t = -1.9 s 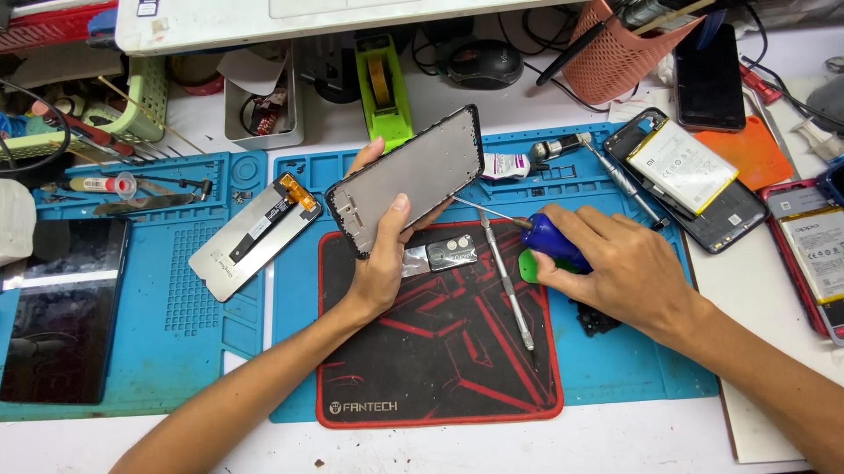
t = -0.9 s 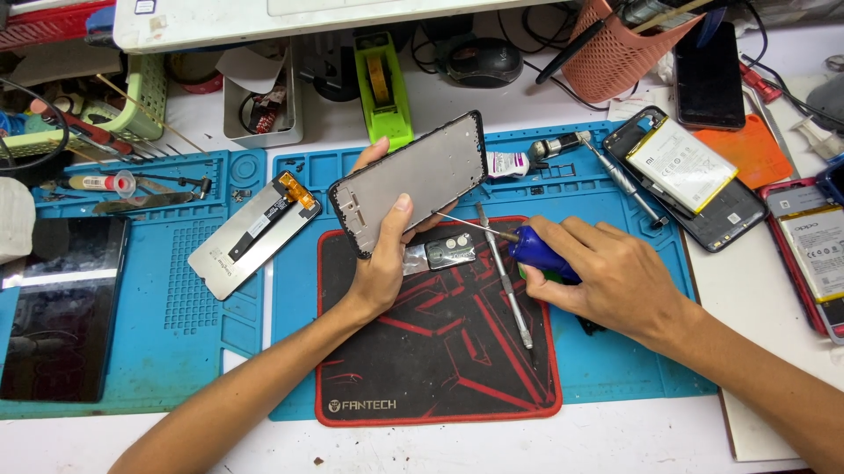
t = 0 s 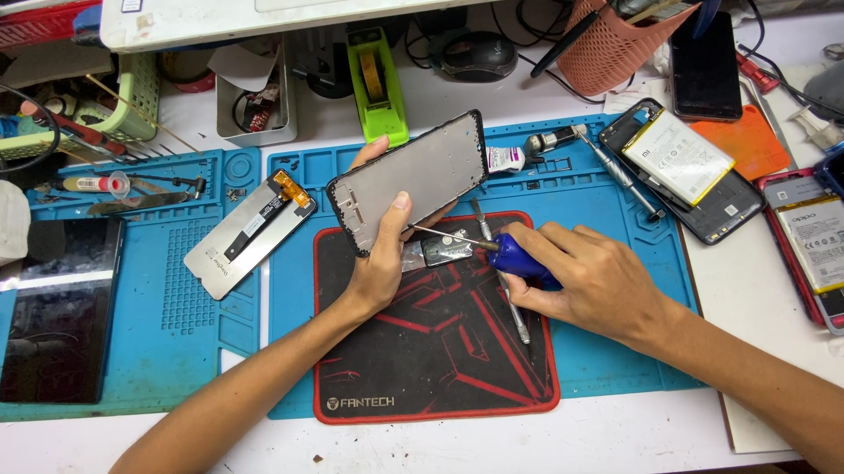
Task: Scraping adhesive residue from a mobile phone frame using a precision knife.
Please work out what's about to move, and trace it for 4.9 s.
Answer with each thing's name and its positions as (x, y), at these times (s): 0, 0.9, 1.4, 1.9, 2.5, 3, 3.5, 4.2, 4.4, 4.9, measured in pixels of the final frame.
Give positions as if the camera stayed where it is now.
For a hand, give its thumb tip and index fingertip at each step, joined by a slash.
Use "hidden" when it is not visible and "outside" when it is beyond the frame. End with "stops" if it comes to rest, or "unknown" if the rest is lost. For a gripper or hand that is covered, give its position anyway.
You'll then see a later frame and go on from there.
phone frame with silver plate: (407, 182) (398, 180) (388, 185) (390, 188) (388, 185) (397, 190) (399, 195) (394, 212) (379, 208) (333, 180)
blue electric glue remover tool: (533, 263) (560, 237) (565, 233) (562, 238) (610, 185) (601, 194) (603, 193) (619, 198) stops
silver precision knife: (505, 283) (505, 283) (505, 283) (505, 283) (505, 283) (505, 283) (505, 283) (526, 298) (574, 283) (558, 305)
left hand: (401, 195)/(381, 147) (391, 194)/(371, 143) (386, 213)/(350, 165) (387, 218)/(354, 170) (418, 203)/(347, 148) (410, 199)/(368, 143) (398, 185)/(404, 145) (403, 188)/(413, 168) (379, 181)/(385, 168) (315, 162)/(333, 130)
right hand: (508, 276)/(510, 228) (530, 256)/(539, 202) (536, 249)/(547, 194) (532, 254)/(544, 201) (582, 199)/(606, 133) (577, 203)/(610, 167) (579, 201)/(608, 151) (528, 307)/(527, 302) (551, 280)/(574, 291) (539, 276)/(536, 281)

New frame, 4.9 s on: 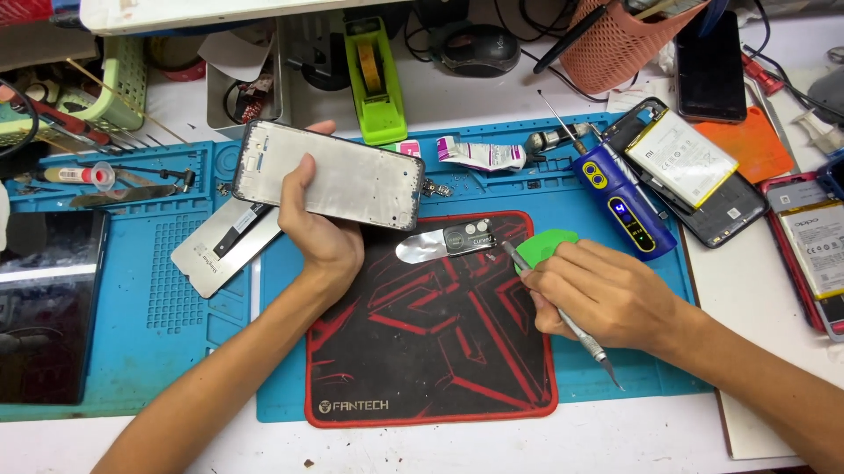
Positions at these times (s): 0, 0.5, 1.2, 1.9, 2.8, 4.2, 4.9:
phone frame with silver plate: (330, 176) (352, 188) (398, 204) (398, 213) (395, 208) stops
silver precision knife: (559, 309) (574, 279) (569, 242) (540, 316) (547, 306) (543, 310) (543, 311)
flat metal pry blade with black handle: (446, 242) (490, 236) (545, 195) (570, 210) stops
left hand: (311, 157)/(330, 124) (335, 174)/(344, 161) (396, 191)/(405, 164) (394, 186)/(373, 131) (394, 184)/(365, 134) stops
right hand: (540, 280)/(538, 285) (565, 254)/(564, 261) (544, 254)/(534, 219) (505, 287)/(500, 285) (509, 277)/(507, 283) (504, 280)/(514, 289) (504, 281)/(520, 298)

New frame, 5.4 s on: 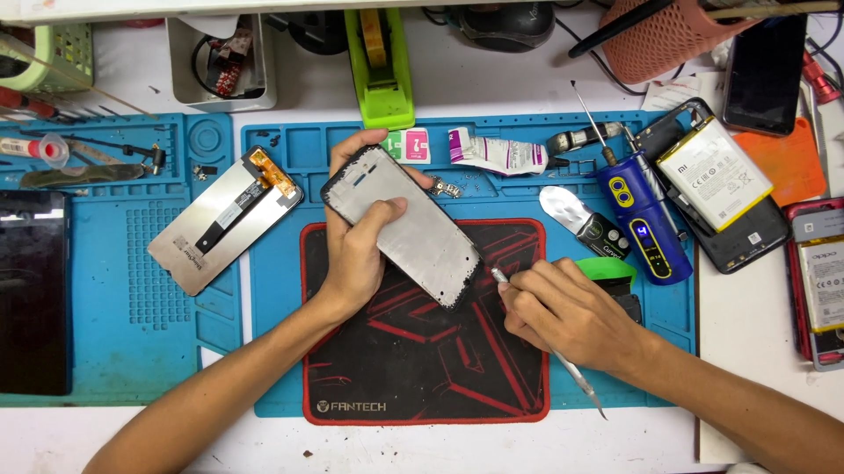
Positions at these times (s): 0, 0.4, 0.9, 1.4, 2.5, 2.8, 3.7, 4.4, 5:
phone frame with silver plate: (401, 226) (427, 245) (419, 240) (410, 237) (414, 238) (425, 248) (413, 241) (428, 253) (437, 265)
silver precision knife: (545, 333) (545, 334) (547, 334) (552, 349) (553, 343) (546, 333) (556, 347) (553, 337) (549, 338)
left hand: (400, 202)/(379, 135) (430, 224)/(416, 149) (418, 216)/(402, 148) (403, 213)/(378, 154) (410, 213)/(386, 152) (423, 221)/(403, 158) (400, 209)/(385, 154) (418, 220)/(416, 173) (433, 233)/(440, 189)

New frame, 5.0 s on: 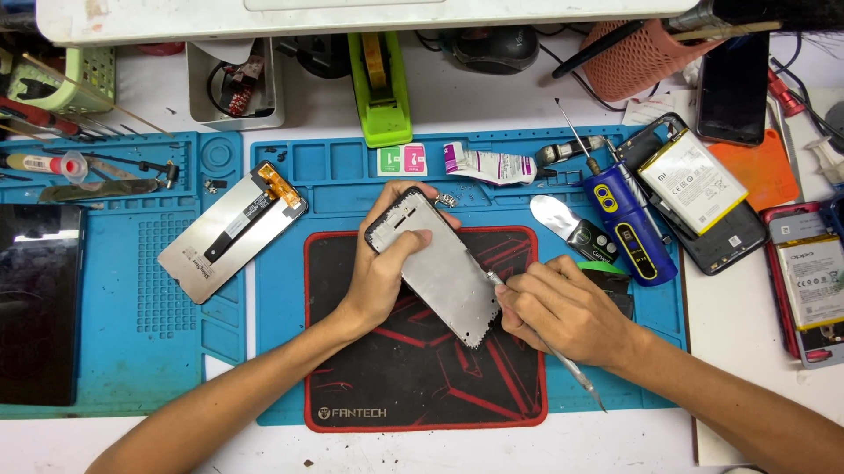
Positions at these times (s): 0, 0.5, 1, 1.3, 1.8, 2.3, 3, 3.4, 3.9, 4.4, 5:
phone frame with silver plate: (434, 266) (427, 259) (430, 262) (432, 265) (433, 264) (439, 273) (447, 278) (447, 276) (442, 270) (437, 268) (430, 260)
silver precision knife: (542, 333) (551, 343) (544, 335) (552, 348) (546, 336) (546, 336) (546, 332) (547, 330) (550, 332) (547, 332) (564, 328)
left hand: (429, 235)/(435, 195) (417, 227)/(419, 188) (424, 229)/(430, 191) (423, 232)/(431, 193) (428, 232)/(439, 193) (436, 238)/(446, 198) (448, 246)/(461, 207) (443, 243)/(453, 208) (437, 238)/(445, 200) (430, 237)/(436, 199) (422, 231)/(428, 192)
right hand: (509, 306)/(518, 316) (509, 310)/(526, 323) (505, 303)/(522, 317) (509, 315)/(529, 326) (504, 302)/(521, 315) (506, 305)/(524, 319) (511, 302)/(523, 314) (502, 294)/(518, 304) (505, 293)/(513, 300) (502, 292)/(521, 305) (519, 289)/(517, 287)

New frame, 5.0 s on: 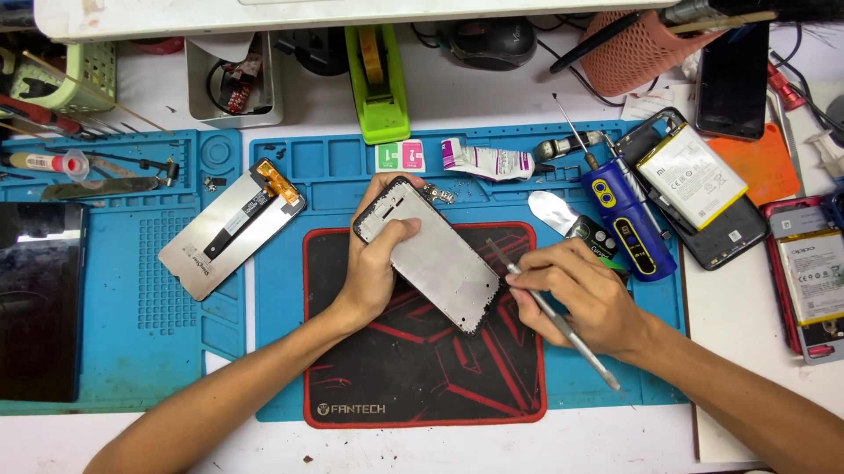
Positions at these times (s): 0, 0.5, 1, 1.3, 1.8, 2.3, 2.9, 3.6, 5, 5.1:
phone frame with silver plate: (426, 255) (428, 253) (440, 266) (457, 286) (474, 309) (437, 258) (447, 269) (449, 271) (479, 288) (478, 289)
left hand: (418, 226)/(424, 187) (422, 226)/(429, 188) (437, 234)/(447, 196) (448, 251)/(460, 213) (471, 274)/(487, 235) (421, 227)/(423, 191) (440, 236)/(441, 197) (439, 237)/(447, 197) (463, 255)/(485, 226) (462, 255)/(484, 226)
right hand: (516, 285)/(514, 283) (505, 283)/(505, 287) (501, 286)/(507, 294) (504, 280)/(507, 289) (508, 283)/(515, 293) (499, 295)/(501, 297) (505, 281)/(501, 283) (505, 281)/(501, 283) (507, 279)/(510, 288) (508, 281)/(509, 290)

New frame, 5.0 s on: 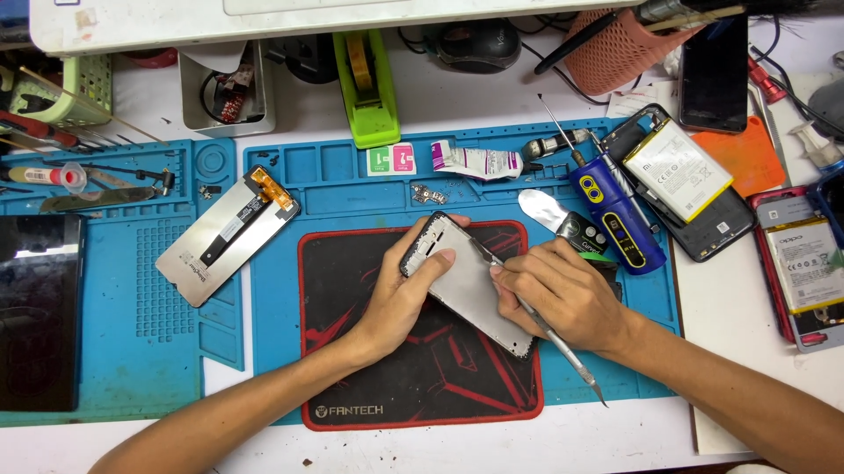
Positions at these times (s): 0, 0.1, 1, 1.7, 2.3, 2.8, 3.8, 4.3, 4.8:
phone frame with silver plate: (470, 284) (469, 285) (477, 296) (479, 294) (484, 295) (490, 305) (476, 289) stops
left hand: (453, 252)/(474, 223) (452, 252)/(473, 223) (472, 253)/(480, 260) (460, 257)/(461, 259) (468, 261)/(468, 263) (477, 270)/(477, 269) (461, 253)/(459, 257) stops

